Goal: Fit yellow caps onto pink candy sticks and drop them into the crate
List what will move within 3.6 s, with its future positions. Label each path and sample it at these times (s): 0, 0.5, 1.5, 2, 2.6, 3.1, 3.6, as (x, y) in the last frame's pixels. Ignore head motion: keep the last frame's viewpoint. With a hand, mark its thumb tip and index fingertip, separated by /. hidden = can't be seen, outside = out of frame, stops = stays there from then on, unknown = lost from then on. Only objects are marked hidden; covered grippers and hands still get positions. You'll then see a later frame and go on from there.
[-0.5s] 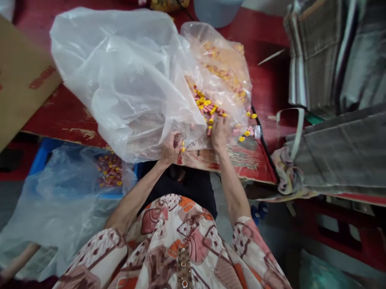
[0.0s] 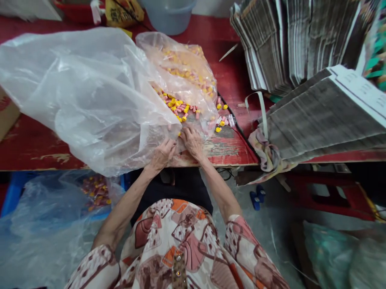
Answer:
pink candy stick with yellow cap: (180, 134) (182, 136) (179, 143) (182, 140) hidden hidden hidden
pink candy stick with yellow cap: hidden hidden hidden hidden hidden (215, 128) (184, 147)
left hand: (174, 146)/(176, 146) (168, 147)/(170, 145) (89, 200)/(81, 194) (157, 147)/(160, 145) (155, 149)/(158, 148) (156, 148)/(157, 146) (180, 148)/(177, 149)
right hand: (181, 133)/(180, 130) (182, 137)/(179, 134) (177, 143)/(176, 142) (182, 139)/(179, 136) (220, 98)/(219, 95) (216, 123)/(216, 115) (189, 144)/(193, 142)

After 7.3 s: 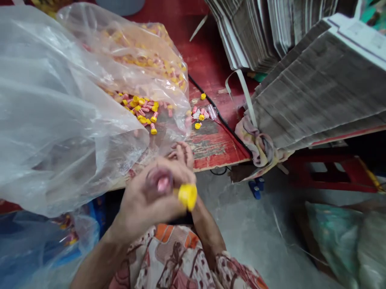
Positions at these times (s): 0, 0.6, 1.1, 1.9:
right hand: (180, 146)/(175, 143) (205, 136)/(210, 125) (204, 137)/(206, 127) (216, 139)/(223, 126)

